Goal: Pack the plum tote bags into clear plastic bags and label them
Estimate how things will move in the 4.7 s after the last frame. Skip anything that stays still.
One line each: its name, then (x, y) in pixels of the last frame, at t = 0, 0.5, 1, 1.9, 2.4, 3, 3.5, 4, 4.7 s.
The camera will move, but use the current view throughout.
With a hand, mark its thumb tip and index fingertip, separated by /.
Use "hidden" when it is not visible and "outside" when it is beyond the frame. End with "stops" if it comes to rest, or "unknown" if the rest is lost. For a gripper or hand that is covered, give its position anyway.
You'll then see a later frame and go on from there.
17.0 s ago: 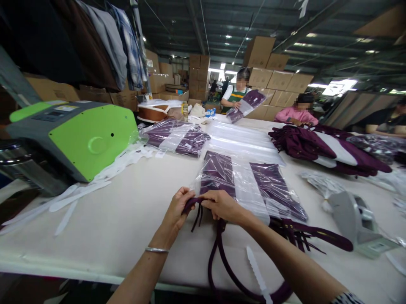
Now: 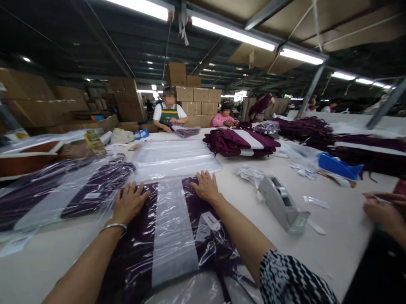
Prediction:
plum tote bag: (173, 232) (177, 224) (173, 225) (159, 233) stops
clear plastic bag: (174, 253) (188, 231) (185, 230) (184, 226) stops
barcode label strip: (16, 244) (16, 244) (16, 244) (26, 239) outside hidden outside hidden outside
left hand: (147, 196)/(144, 187) (148, 198)/(136, 190) (89, 220)/(93, 223) (25, 237)/(16, 242) outside unknown

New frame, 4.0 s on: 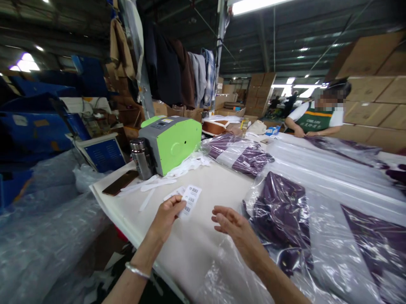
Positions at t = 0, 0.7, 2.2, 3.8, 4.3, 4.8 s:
barcode label strip: (189, 202) (269, 260) outside hidden hidden hidden
small barcode sticker: hidden hidden (301, 287) (312, 194) (288, 198) (292, 196)
left hand: (186, 201)/(186, 204) (266, 252)/(261, 235) (307, 292)/(293, 300) unknown
right hand: (218, 216)/(213, 211) (273, 239)/(268, 247) (313, 296)/outside (315, 193)/(309, 194) (293, 204)/(287, 203) (302, 214)/(292, 211)

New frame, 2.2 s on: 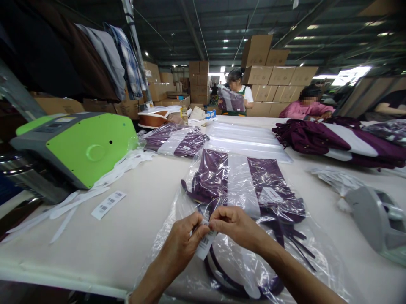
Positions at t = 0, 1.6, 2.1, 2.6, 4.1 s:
small barcode sticker: (207, 224) (224, 157) (217, 165) stops
right hand: (212, 225)/(215, 232) (222, 155)/(221, 157) (219, 169)/(216, 169) (211, 173)/(208, 174) (253, 172)/(249, 164)

